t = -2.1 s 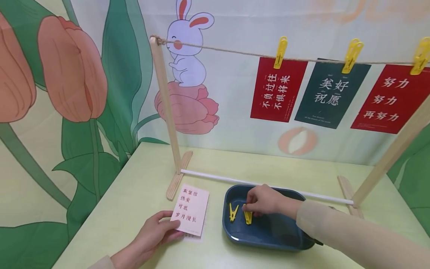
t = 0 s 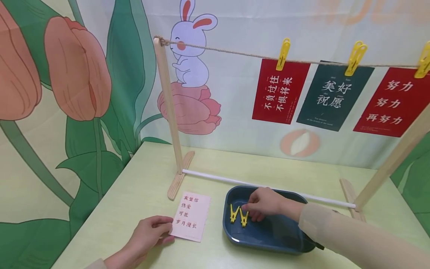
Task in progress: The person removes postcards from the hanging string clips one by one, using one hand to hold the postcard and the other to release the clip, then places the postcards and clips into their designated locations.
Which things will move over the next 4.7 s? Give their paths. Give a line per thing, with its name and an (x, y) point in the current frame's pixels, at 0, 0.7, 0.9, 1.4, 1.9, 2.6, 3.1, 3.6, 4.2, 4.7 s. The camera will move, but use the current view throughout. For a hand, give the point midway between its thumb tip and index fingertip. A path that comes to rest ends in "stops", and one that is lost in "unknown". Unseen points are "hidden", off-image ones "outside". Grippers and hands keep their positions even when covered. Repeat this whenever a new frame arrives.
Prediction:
left hand: (173, 212) (170, 210) (170, 209) (176, 202) (191, 186) (210, 161) (223, 146) (236, 129) (247, 113) (249, 110)
right hand: (237, 203) (238, 203) (238, 203) (240, 197) (242, 187) (249, 165) (259, 148) (268, 121) (281, 83) (285, 57)

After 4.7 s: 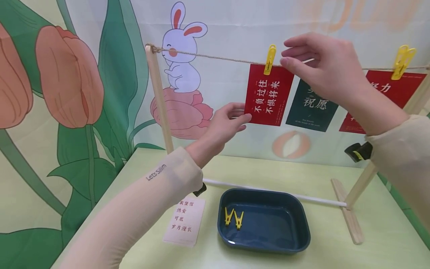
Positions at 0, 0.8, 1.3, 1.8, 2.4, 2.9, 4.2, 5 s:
red postcard with vertical text: (268, 95) (268, 96) (268, 97) (266, 97) (263, 100) (259, 102) (231, 122) (217, 143)
yellow clip: (269, 60) (270, 61) (270, 61) (270, 61) (272, 55) (282, 45) (267, 112) (262, 138)
left hand: (241, 113) (244, 115) (242, 114) (242, 114) (240, 117) (236, 120) (213, 135) (201, 154)
right hand: (272, 62) (260, 58) (258, 57) (259, 58) (262, 53) (273, 44) (258, 109) (252, 134)

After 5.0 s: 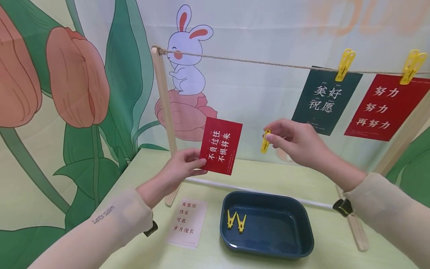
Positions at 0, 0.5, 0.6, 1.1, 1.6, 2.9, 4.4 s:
red postcard with vertical text: (220, 146) (216, 164) (214, 169) (209, 181) (206, 195) (197, 208) (187, 220)
yellow clip: (266, 141) (264, 157) (263, 161) (258, 183) (256, 204) (253, 223) (252, 223)
left hand: (204, 156) (200, 170) (198, 174) (194, 186) (192, 198) (184, 209) (175, 216)
right hand: (256, 137) (254, 151) (253, 155) (247, 174) (243, 193) (241, 210) (241, 209)

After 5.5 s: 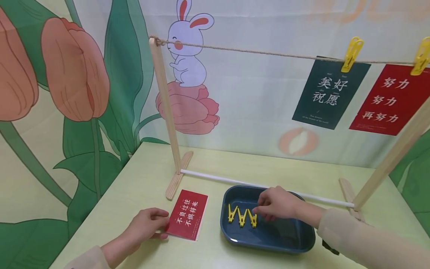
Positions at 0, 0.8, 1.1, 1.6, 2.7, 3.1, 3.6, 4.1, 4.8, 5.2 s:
left hand: (170, 207) (169, 205) (174, 201) (195, 185) (248, 146) (264, 133) (279, 117) (286, 113) (295, 115) (292, 114)
right hand: (246, 203) (248, 203) (248, 199) (252, 185) (280, 146) (301, 121) (328, 88) (354, 54) (335, 58) (335, 54)

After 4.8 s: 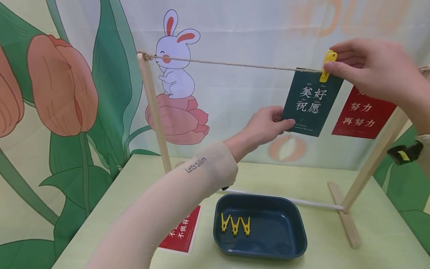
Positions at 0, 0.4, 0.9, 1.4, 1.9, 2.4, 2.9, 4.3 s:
dark green postcard: (311, 102) (312, 101) (311, 101) (307, 101) (302, 105) (287, 110) (262, 120) (206, 158)
yellow clip: (328, 66) (328, 66) (327, 61) (332, 56) (338, 53) (331, 68) (305, 93) (270, 149)
left hand: (281, 122) (278, 121) (278, 121) (276, 122) (271, 125) (259, 128) (239, 136) (191, 169)
right hand: (314, 68) (313, 64) (314, 61) (319, 55) (324, 52) (316, 66) (293, 95) (256, 147)

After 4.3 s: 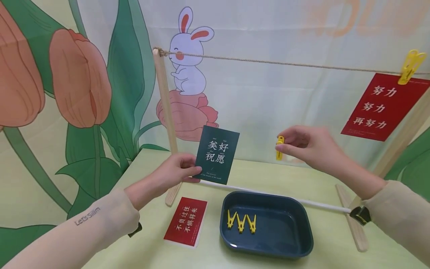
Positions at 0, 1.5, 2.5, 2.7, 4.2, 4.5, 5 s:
dark green postcard: (216, 155) (191, 206) (188, 218) (188, 218) (186, 219) stops
yellow clip: (280, 148) (265, 215) (262, 222) stops
left hand: (200, 165) (179, 207) (176, 216) (176, 216) (171, 217) (171, 216) (181, 201)
right hand: (266, 145) (252, 204) (251, 211) (251, 212) (252, 211) (252, 210) (254, 199)

